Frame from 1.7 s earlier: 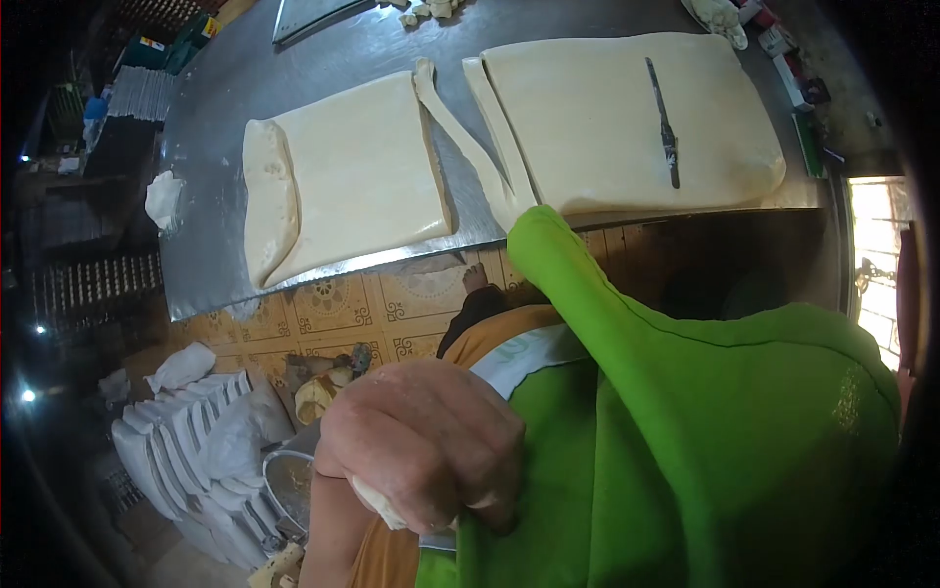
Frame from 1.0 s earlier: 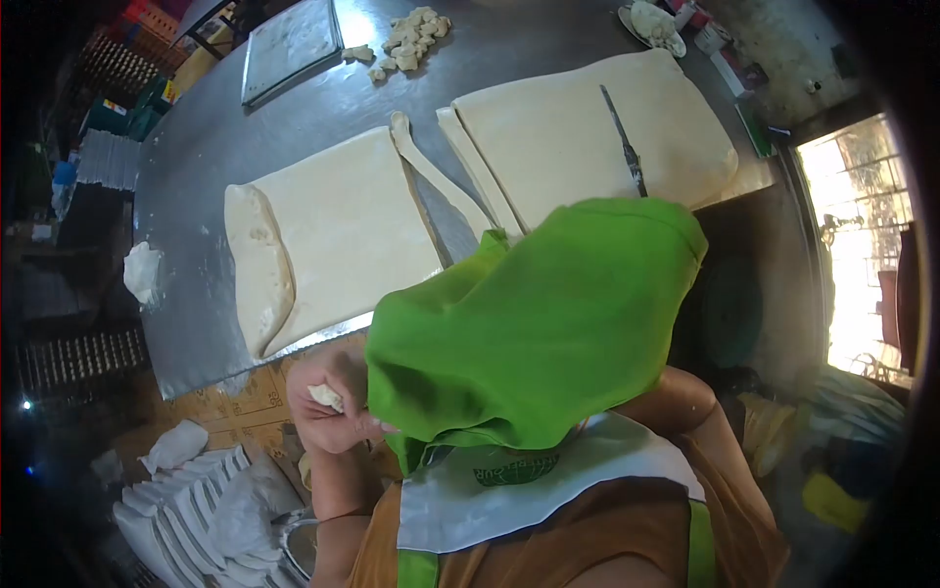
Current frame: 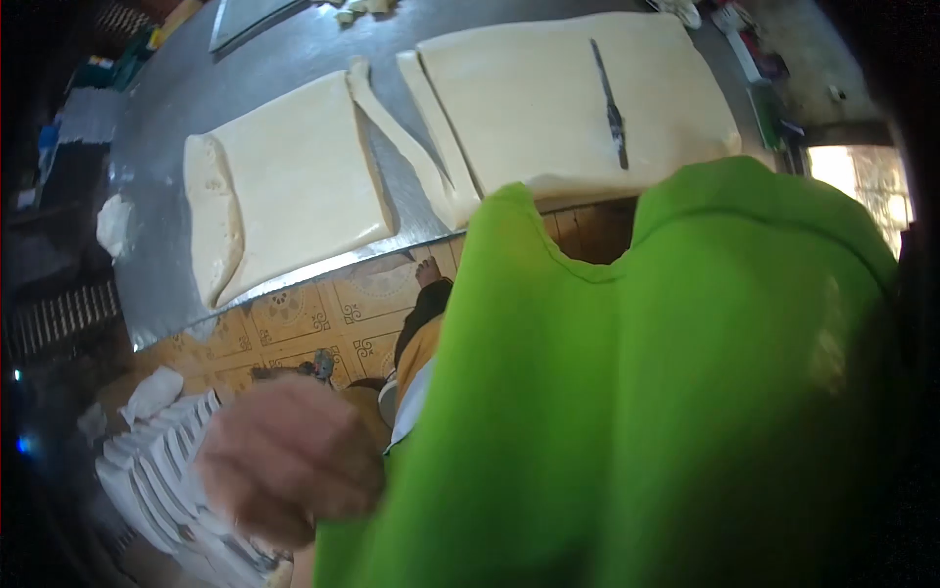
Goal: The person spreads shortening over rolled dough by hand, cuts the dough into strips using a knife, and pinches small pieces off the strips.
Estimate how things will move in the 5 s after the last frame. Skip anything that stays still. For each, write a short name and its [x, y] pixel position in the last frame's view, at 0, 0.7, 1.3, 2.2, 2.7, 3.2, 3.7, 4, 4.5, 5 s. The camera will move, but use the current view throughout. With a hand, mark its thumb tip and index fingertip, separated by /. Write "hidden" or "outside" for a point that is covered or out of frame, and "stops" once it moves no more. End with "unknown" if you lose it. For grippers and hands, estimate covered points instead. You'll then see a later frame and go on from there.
long dough strip: [407, 146] [407, 146] [407, 146] [472, 152] [493, 183] [331, 175] [327, 168] [365, 196] [360, 192] [346, 185]
left hand: [293, 543]/[326, 525] [442, 354]/[436, 343] [333, 175]/[381, 165] [425, 186]/[405, 152] [375, 246]/[368, 216] [373, 197]/[382, 161] [312, 124]/[321, 98] [356, 193]/[369, 165] [354, 168]/[360, 145] [343, 148]/[346, 122]
right hand: [487, 363]/[489, 361] [480, 305]/[489, 306] [372, 159]/[369, 156] [395, 93]/[427, 59] [614, 107]/[648, 108] [293, 144]/[307, 148] [289, 132]/[298, 102] [382, 142]/[394, 126] [345, 144]/[355, 130] [320, 156]/[327, 132]

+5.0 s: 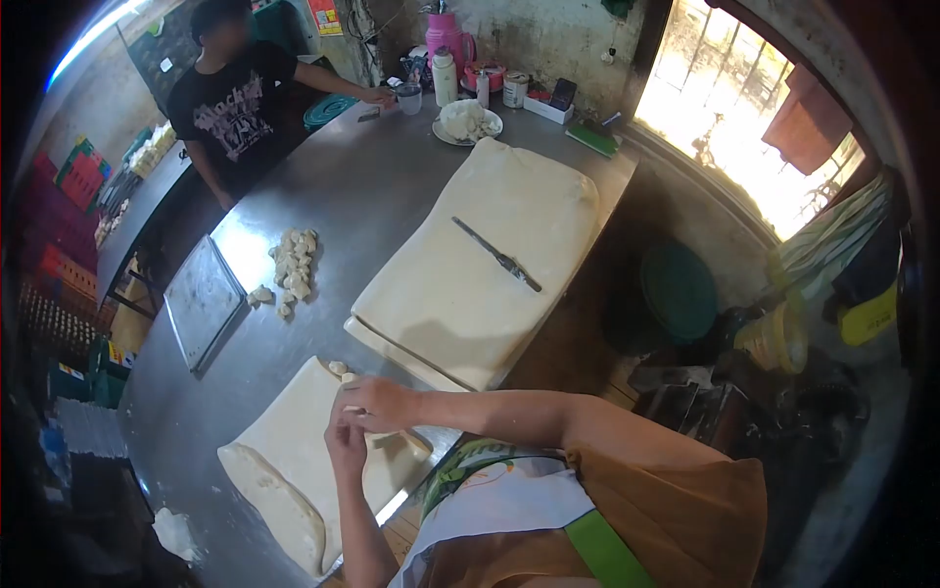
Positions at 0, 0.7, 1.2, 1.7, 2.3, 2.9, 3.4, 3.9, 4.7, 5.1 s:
long dough strip: [374, 438] [383, 443] [374, 449] [369, 443] [372, 443] [371, 436] [377, 437] [367, 420] [368, 428] [360, 416]
left hand: [361, 415]/[351, 398] [369, 429]/[357, 409] [357, 427]/[353, 410] [353, 431]/[341, 414] [357, 427]/[343, 405] [347, 412]/[346, 399] [374, 433]/[379, 422] [368, 427]/[366, 404] [374, 429]/[369, 407] [369, 423]/[368, 414]
right hand: [352, 429]/[345, 411] [359, 426]/[355, 411] [350, 441]/[345, 425] [362, 439]/[351, 425] [357, 442]/[341, 414] [355, 430]/[350, 406] [370, 407]/[368, 387] [360, 401]/[364, 385] [365, 393]/[368, 378] [347, 413]/[349, 401]

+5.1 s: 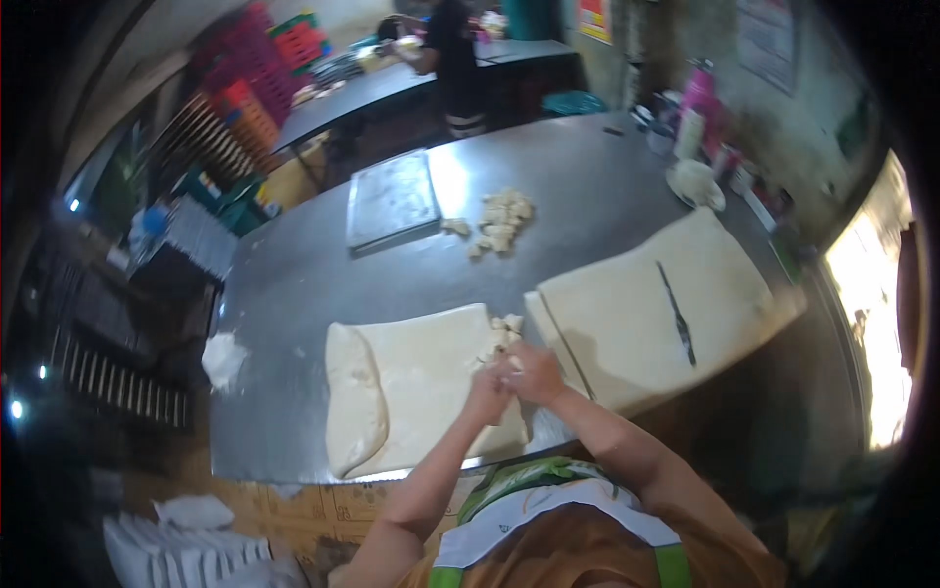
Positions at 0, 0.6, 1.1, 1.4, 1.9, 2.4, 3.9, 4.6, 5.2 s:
long dough strip: [504, 376] [508, 369] [499, 381] [518, 398] [525, 369] hidden hidden hidden hidden
long dough strip: [554, 341] [554, 341] [554, 341] [554, 341] [554, 341] [554, 341] [610, 373] [527, 381] [558, 369]
left hand: [505, 387]/[509, 379] [510, 380]/[515, 362] [500, 379]/[505, 360] [512, 400]/[523, 389] [519, 383]/[528, 362] [485, 374]/[475, 344] [553, 393]/[543, 370] [520, 360]/[525, 338] [540, 357]/[542, 350]
right hand: [500, 367]/[507, 359] [500, 374]/[503, 355] [497, 388]/[498, 368] [521, 363]/[530, 354] [519, 375]/[519, 358] [527, 393]/[531, 348] [649, 332]/[664, 317] [491, 351]/[500, 345] [541, 366]/[550, 344]

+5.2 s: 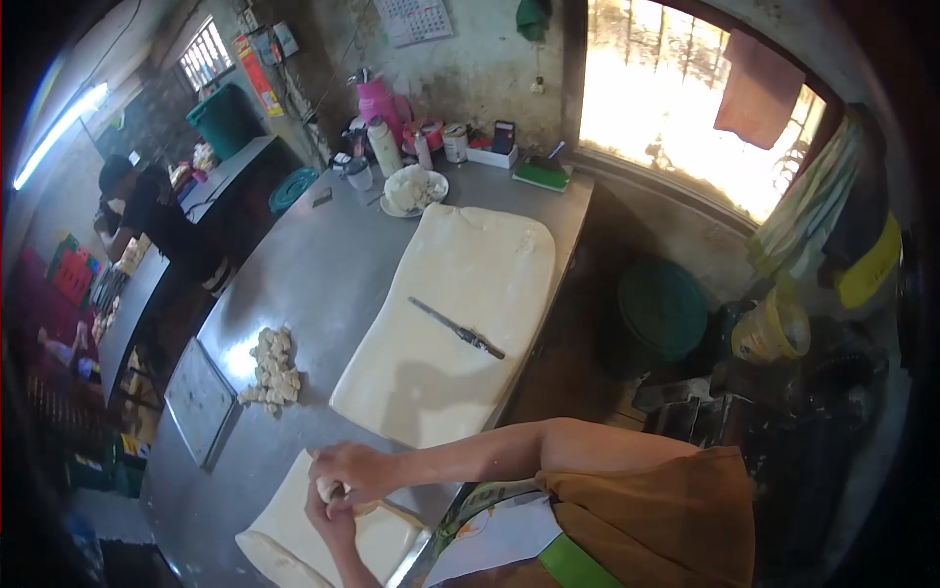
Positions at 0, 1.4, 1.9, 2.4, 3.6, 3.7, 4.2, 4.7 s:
left hand: [340, 485]/[338, 478] [339, 486]/[335, 475] [355, 488]/[346, 478] [356, 497]/[349, 484] [353, 500]/[351, 487] [339, 495]/[333, 482] [344, 507]/[331, 483] [350, 503]/[341, 487]
right hand: [331, 503]/[324, 484] [340, 507]/[331, 488] [359, 494]/[352, 475] [359, 473]/[360, 457] [349, 469]/[351, 455] [339, 486]/[336, 471] [340, 478]/[334, 461] [329, 491]/[325, 474]

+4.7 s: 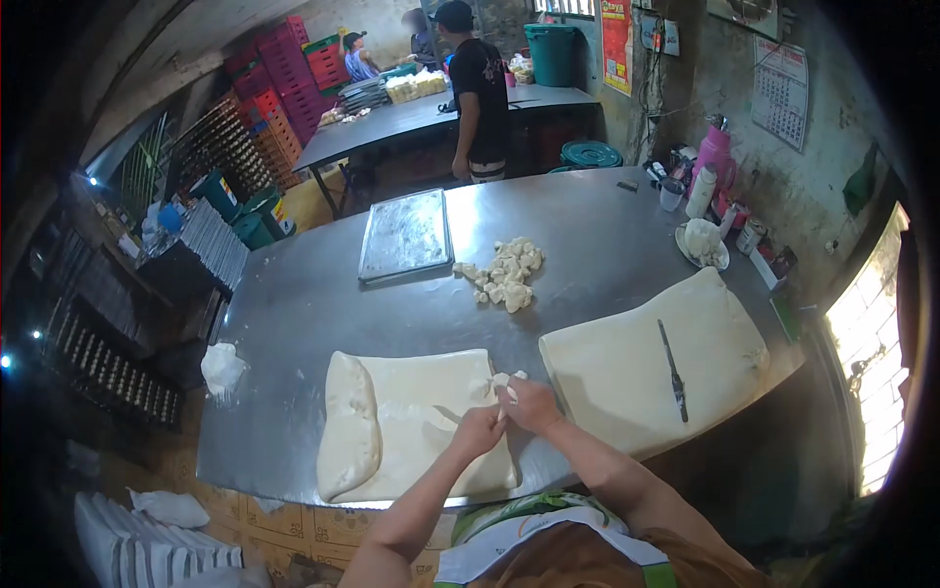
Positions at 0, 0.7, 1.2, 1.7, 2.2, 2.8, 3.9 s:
long dough strip: [499, 416] [508, 434] [507, 405] [503, 413] [501, 408] [500, 405] [480, 370]
left hand: [500, 422]/[505, 405] [506, 430]/[518, 412] [505, 416]/[513, 396] [507, 400]/[513, 380] [509, 409]/[513, 385] [505, 401]/[514, 382] [479, 370]/[468, 337]
right hand: [499, 400]/[507, 385] [521, 400]/[529, 387] [502, 401]/[510, 385] [499, 413]/[502, 390] [509, 409]/[514, 393] [517, 399]/[525, 382] [505, 414]/[506, 377]

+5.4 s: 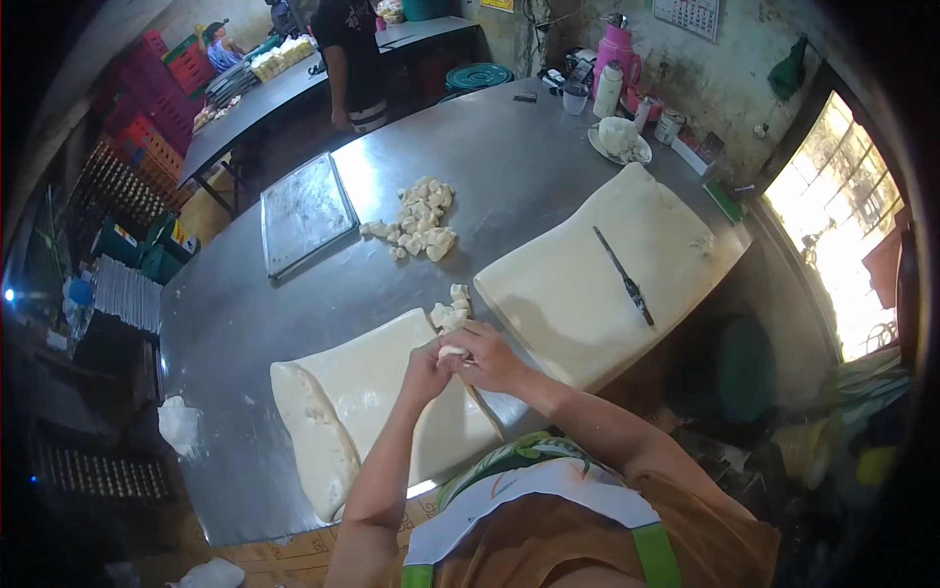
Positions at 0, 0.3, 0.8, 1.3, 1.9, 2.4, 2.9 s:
long dough strip: [451, 354] [472, 382] [477, 354] hidden hidden hidden hidden
bunch of pinched dough pieces: [452, 313] [452, 313] [452, 313] [457, 329] [446, 179] [457, 183] [457, 183]
left hand: [457, 356]/[460, 336] [470, 382]/[482, 362] [470, 378]/[477, 367] [447, 351]/[438, 320] [429, 271]/[417, 252] [439, 238]/[435, 243] [484, 293]/[461, 291]
right hand: [445, 364]/[449, 344] [475, 344]/[480, 331] [468, 358]/[472, 340] [470, 356]/[467, 310] [452, 247]/[454, 219] [542, 346]/[537, 335] [600, 268]/[593, 261]

